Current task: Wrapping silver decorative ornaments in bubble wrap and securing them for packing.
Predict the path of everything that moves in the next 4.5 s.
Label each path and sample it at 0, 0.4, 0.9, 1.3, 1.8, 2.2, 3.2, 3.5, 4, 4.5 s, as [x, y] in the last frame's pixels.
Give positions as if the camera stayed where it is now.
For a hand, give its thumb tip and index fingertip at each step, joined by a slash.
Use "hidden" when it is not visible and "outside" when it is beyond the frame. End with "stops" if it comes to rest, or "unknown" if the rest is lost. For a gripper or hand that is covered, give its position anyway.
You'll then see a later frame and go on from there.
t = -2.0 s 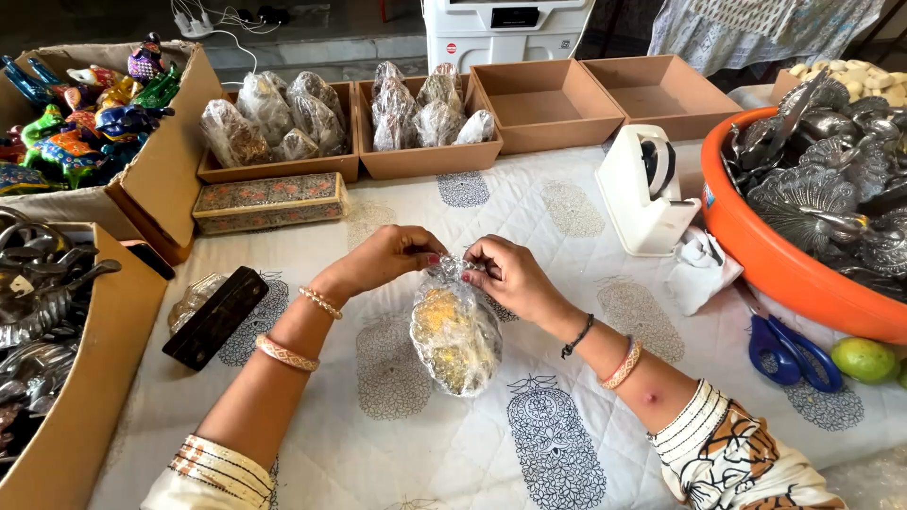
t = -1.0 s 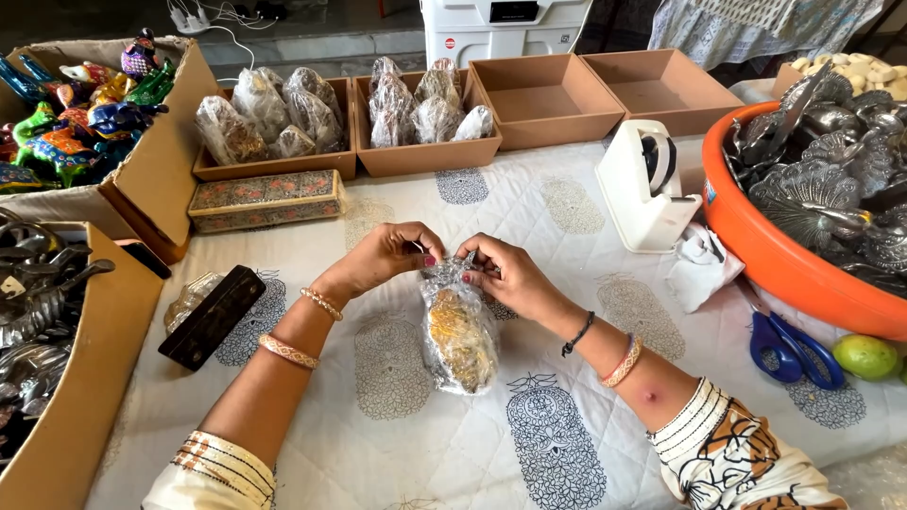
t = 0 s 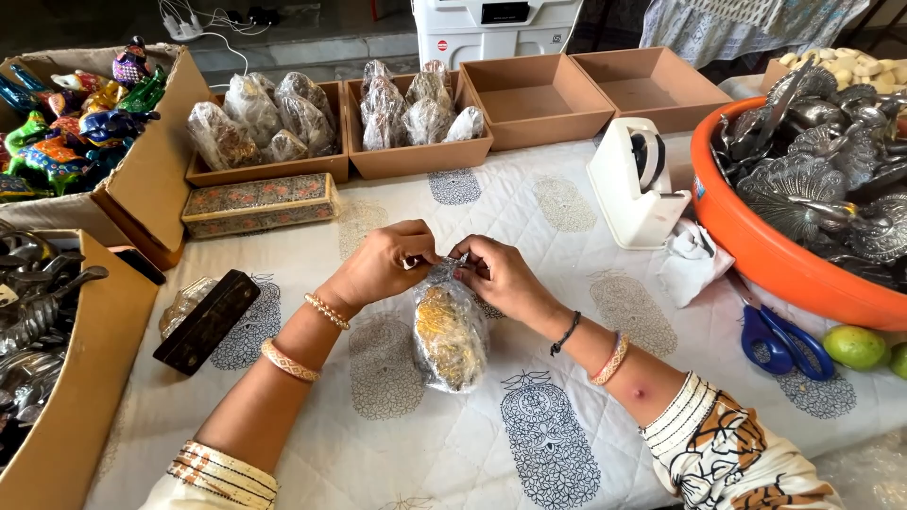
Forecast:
left hand: [430, 269]/[432, 260] [440, 261]/[431, 251] [442, 266]/[440, 255] [442, 270]/[440, 259] [438, 267]/[436, 256] [435, 267]/[438, 257] [451, 276]/[437, 259] [450, 276]/[436, 259] [441, 274]/[424, 259] [440, 274]/[423, 259]
right hand: [453, 276]/[453, 261] [453, 272]/[458, 256] [458, 280]/[453, 260] [454, 278]/[462, 260] [465, 278]/[453, 259] [454, 282]/[460, 266] [471, 293]/[463, 277] [461, 289]/[466, 272] [473, 264]/[462, 264] [456, 269]/[467, 267]

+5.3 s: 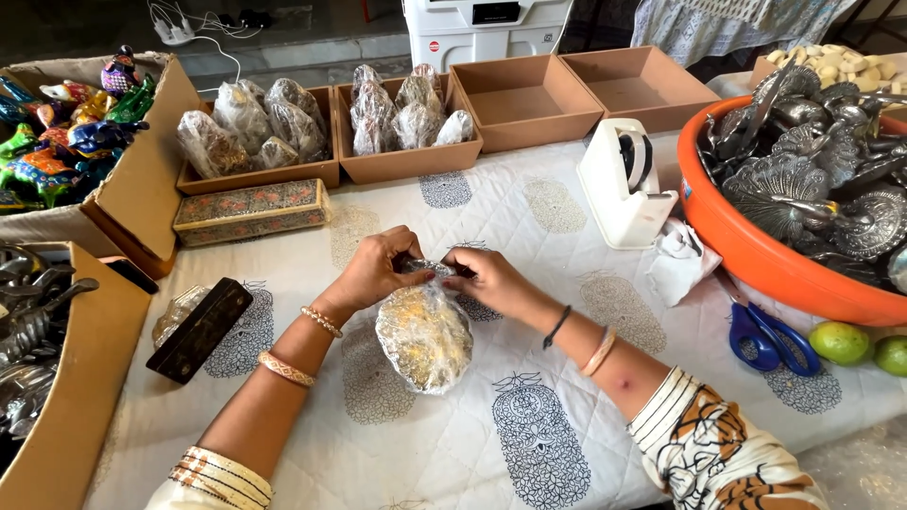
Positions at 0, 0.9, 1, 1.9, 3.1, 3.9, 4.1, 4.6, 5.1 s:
right hand: [441, 286]/[444, 276] [515, 225]/[517, 197] [582, 187]/[588, 172] [656, 183]/[667, 186] [552, 267]/[549, 262] [440, 289]/[447, 272] [440, 290]/[447, 278] [441, 289]/[447, 272] [449, 291]/[451, 278]

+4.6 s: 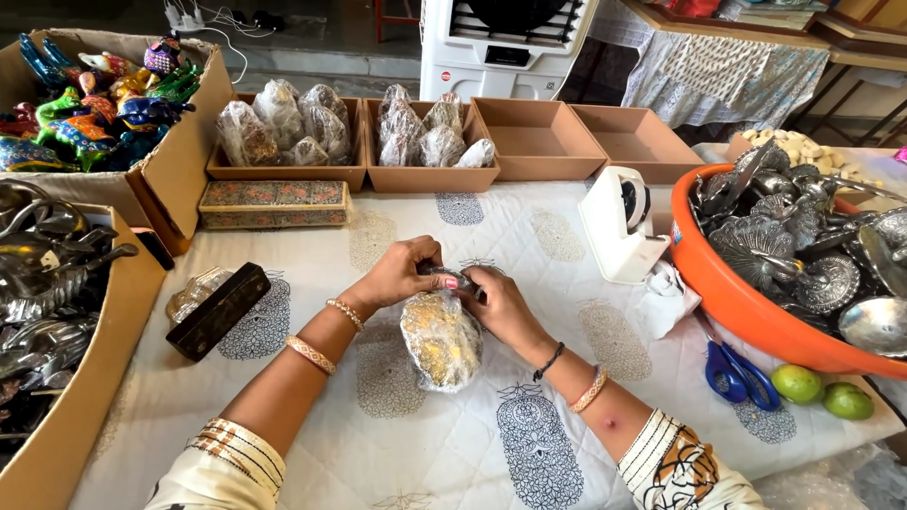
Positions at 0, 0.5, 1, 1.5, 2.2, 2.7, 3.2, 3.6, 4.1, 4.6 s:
left hand: [451, 287]/[431, 270] [450, 289]/[437, 274] [448, 284]/[435, 272] [433, 273]/[444, 258] [437, 277]/[445, 261] [441, 277]/[437, 270] [439, 275]/[439, 268] [435, 271]/[442, 257] [440, 270]/[440, 265] [436, 278]/[438, 267]
right hand: [455, 294]/[462, 280] [460, 297]/[463, 286] [458, 293]/[466, 284] [467, 301]/[466, 287] [455, 279]/[446, 262] [447, 272]/[445, 260] [443, 278]/[448, 259] [441, 277]/[439, 263] [445, 271]/[448, 257] [447, 280]/[445, 267]

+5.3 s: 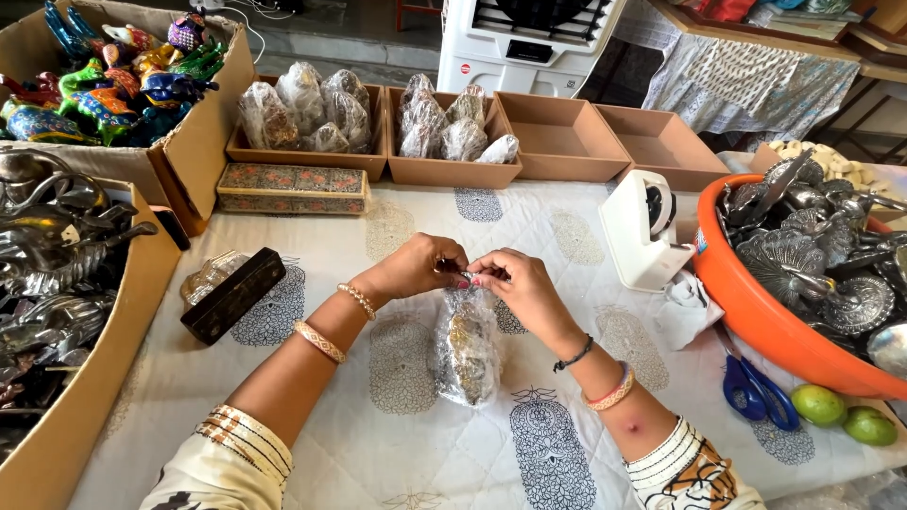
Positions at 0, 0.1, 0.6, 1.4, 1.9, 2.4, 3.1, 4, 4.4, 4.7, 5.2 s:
right hand: [475, 280]/[474, 269] [474, 279]/[475, 269] [472, 279]/[478, 272] [708, 220]/[709, 223] [672, 236]/[677, 240] [685, 238]/[688, 238] [671, 255]/[677, 256] [471, 281]/[463, 268] [460, 277]/[466, 262] stops

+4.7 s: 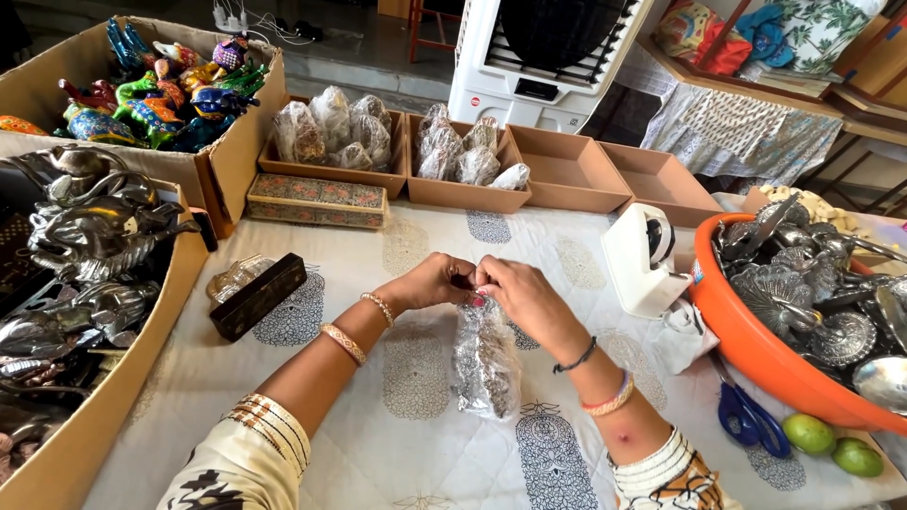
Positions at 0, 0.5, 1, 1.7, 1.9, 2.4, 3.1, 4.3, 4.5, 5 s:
bubble-wrapped metal ornament: [486, 363] [487, 363] [478, 358] [509, 267] [499, 269] [492, 269] [490, 270] [518, 318] [517, 319] [522, 312]
left hand: [476, 304]/[474, 295] [472, 301]/[477, 290] [477, 295]/[478, 288] [461, 280]/[459, 289] [459, 285]/[445, 294] [455, 241]/[451, 236] [465, 253]/[454, 247] [482, 263]/[509, 282] [478, 263]/[507, 281] [473, 261]/[501, 275]
right hand: [480, 287]/[485, 278] [481, 292]/[488, 277] [484, 287]/[496, 278] [576, 239]/[526, 238] [568, 242]/[520, 239] [566, 242]/[518, 242] [552, 247]/[502, 261] [555, 360]/[521, 261] [553, 364]/[522, 262] [552, 345]/[535, 254]

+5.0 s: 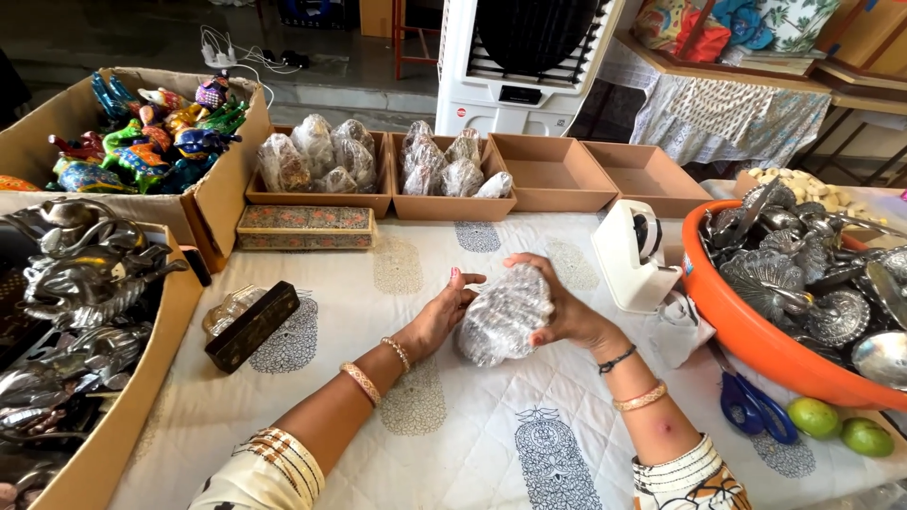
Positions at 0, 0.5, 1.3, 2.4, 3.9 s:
bubble-wrapped metal ornament: [505, 316] [589, 168] [574, 151] [589, 165] [589, 165]
left hand: [454, 270]/[487, 281] [453, 267]/[479, 275] [455, 262]/[481, 274] [462, 265]/[484, 276] [504, 369]/[514, 331]
right hand: [533, 346]/[513, 258] [599, 185]/[632, 125] [563, 143]/[599, 114] [596, 141]/[641, 123] outside

